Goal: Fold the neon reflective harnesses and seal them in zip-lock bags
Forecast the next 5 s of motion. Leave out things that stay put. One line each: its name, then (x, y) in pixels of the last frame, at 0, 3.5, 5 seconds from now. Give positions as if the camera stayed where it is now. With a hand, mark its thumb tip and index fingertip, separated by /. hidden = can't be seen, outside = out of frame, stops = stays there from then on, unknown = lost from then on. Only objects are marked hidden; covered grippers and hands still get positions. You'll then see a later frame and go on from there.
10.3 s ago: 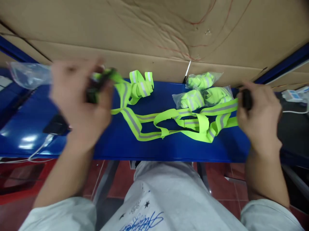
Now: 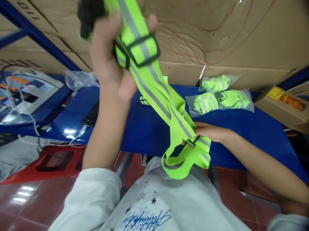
neon green reflective harness: (162, 96) (180, 121) (196, 120)
left hand: (98, 16)/outside (192, 111)/(191, 102) (213, 128)/(219, 121)

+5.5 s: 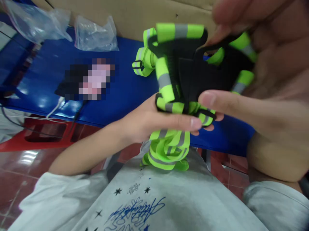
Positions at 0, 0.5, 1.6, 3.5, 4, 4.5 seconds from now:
neon green reflective harness: (186, 96) (197, 112) (198, 80) hidden (150, 58) (108, 75)
left hand: (205, 130)/(208, 122) (216, 104)/(222, 100) (209, 68)/(220, 73) unknown
right hand: (191, 89)/(197, 4) (208, 93)/(215, 71) (201, 111)/(197, 89) (157, 127)/(173, 112) (175, 117)/(172, 105) (197, 113)/(199, 114)

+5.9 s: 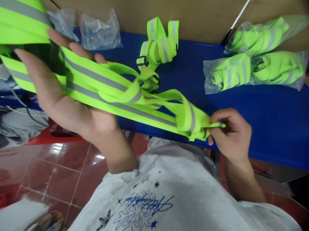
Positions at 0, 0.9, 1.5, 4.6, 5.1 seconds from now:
neon green reflective harness: (109, 87) (225, 81) (209, 106) (204, 96) (209, 87)
left hand: (23, 55)/(65, 26) (229, 120)/(239, 122) (219, 109)/(224, 110) (213, 120)/(218, 109) (213, 117)/(215, 100)
right hand: (206, 124)/(207, 121) (291, 117)/(264, 33) (222, 93)/(219, 77) (205, 110)/(205, 78) (205, 100)/(215, 72)

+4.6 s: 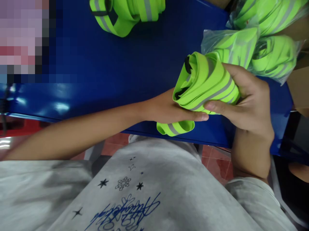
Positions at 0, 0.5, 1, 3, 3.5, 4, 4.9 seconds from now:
neon green reflective harness: (205, 87) (213, 73) (204, 81) (214, 162) (229, 82) (220, 83) (273, 70)
clear zip-lock bag: outside outside outside outside outside outside (188, 91)
left hand: (213, 120)/(218, 105) (212, 115)/(215, 92) unknown
right hand: (204, 107)/(215, 59) (205, 93)/(230, 50) (206, 97)/(212, 71) unknown

